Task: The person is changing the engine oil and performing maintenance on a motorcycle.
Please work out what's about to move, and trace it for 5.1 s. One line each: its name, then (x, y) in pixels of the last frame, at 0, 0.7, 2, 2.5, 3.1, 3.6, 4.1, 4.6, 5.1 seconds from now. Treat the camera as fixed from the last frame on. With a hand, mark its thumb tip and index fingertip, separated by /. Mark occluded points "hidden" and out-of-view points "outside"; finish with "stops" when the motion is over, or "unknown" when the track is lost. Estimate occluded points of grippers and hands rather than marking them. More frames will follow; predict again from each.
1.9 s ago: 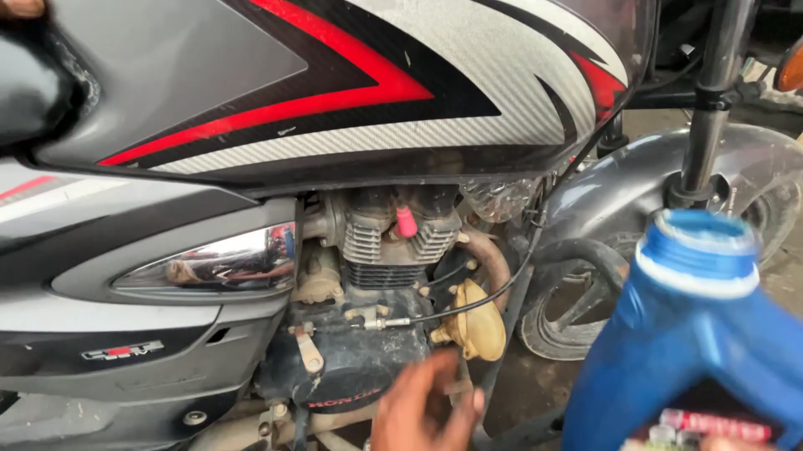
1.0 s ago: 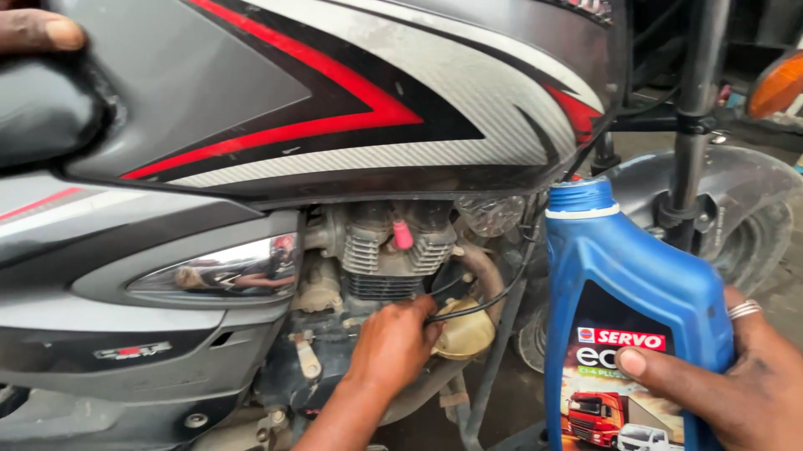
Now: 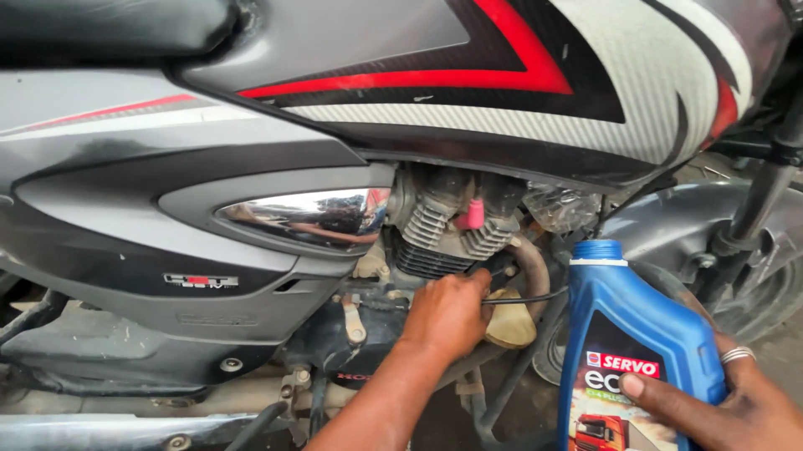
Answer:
blue Servo engine oil bottle: (637, 378) (619, 378) (622, 389) (620, 393) (623, 396) stops
small pale yellow funnel: (508, 321) (502, 308) (499, 307) (502, 307) stops
left hand: (487, 305)/(481, 287) (477, 296)/(477, 266) stops
right hand: (634, 379)/(670, 323) (613, 380)/(649, 332) (609, 388)/(648, 345) (606, 391)/(643, 348) (609, 393)/(641, 352) (613, 393)/(651, 349) (606, 391)/(648, 348) (609, 399)/(647, 353) (603, 395)/(642, 348)

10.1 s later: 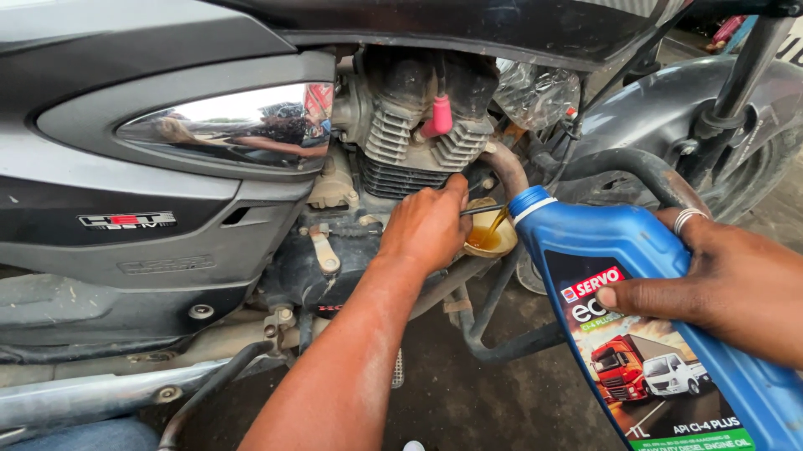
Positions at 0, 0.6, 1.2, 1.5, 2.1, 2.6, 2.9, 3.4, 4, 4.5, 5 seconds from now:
right hand: (605, 298)/(643, 258) (602, 297)/(640, 257) (605, 298)/(642, 252) (608, 299)/(646, 250) (603, 292)/(636, 249) (604, 290)/(637, 249) (600, 293)/(639, 248) (596, 291)/(617, 245) (591, 290)/(619, 247) (595, 291)/(628, 246) (595, 289)/(628, 246)

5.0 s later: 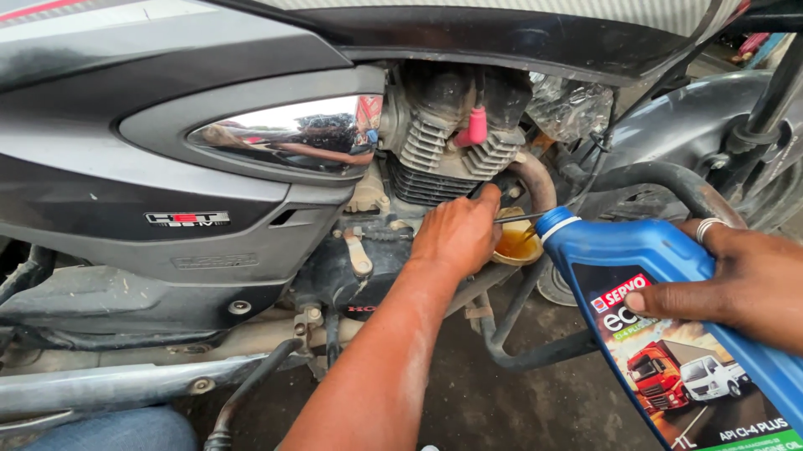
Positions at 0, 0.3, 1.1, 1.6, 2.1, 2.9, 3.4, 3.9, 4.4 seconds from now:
blue Servo engine oil bottle: (661, 302) (664, 298) (667, 294) (670, 290) (678, 291) (670, 287) (680, 280) (686, 277) (689, 270)
right hand: (632, 301)/(664, 259) (631, 296)/(662, 256) (641, 296)/(678, 248) (640, 291)/(677, 248) (647, 292)/(687, 241) (639, 288)/(666, 240) (650, 283)/(681, 228) (659, 284)/(696, 226) (663, 281)/(697, 211)

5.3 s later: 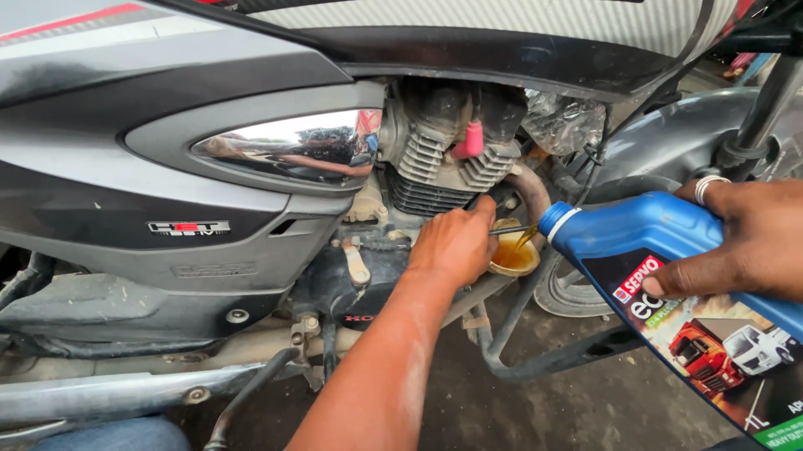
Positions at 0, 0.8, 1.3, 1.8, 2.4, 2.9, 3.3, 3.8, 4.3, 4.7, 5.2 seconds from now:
blue Servo engine oil bottle: (680, 279) (675, 270) (680, 269) (686, 267) (691, 275) (689, 269) (689, 261) (678, 258) (671, 253) (655, 253) (621, 249)
right hand: (657, 293)/(678, 221) (649, 283)/(662, 217) (654, 286)/(670, 223) (661, 282)/(677, 209) (653, 284)/(684, 231) (657, 287)/(680, 223) (657, 279)/(663, 207) (645, 276)/(664, 222) (621, 273)/(647, 222) (602, 281)/(606, 223) (580, 274)/(581, 231)

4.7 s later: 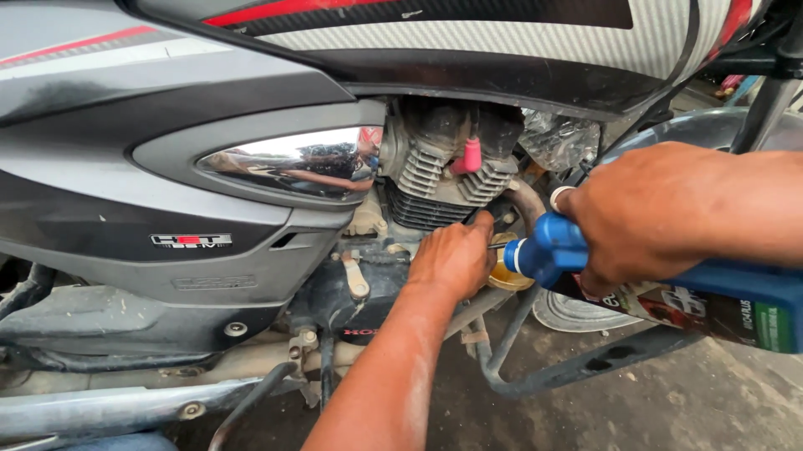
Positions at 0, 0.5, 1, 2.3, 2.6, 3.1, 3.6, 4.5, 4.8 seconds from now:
blue Servo engine oil bottle: (646, 267) (613, 263) (645, 232) (647, 226) (646, 222) (662, 230) (666, 234) stops
right hand: (596, 295)/(599, 237) (575, 288)/(575, 246) (579, 257)/(571, 237) (575, 252)/(560, 235) (575, 251)/(559, 237) (587, 257)/(578, 243) (594, 255)/(583, 240) (604, 258)/(584, 240) (601, 258)/(581, 240)

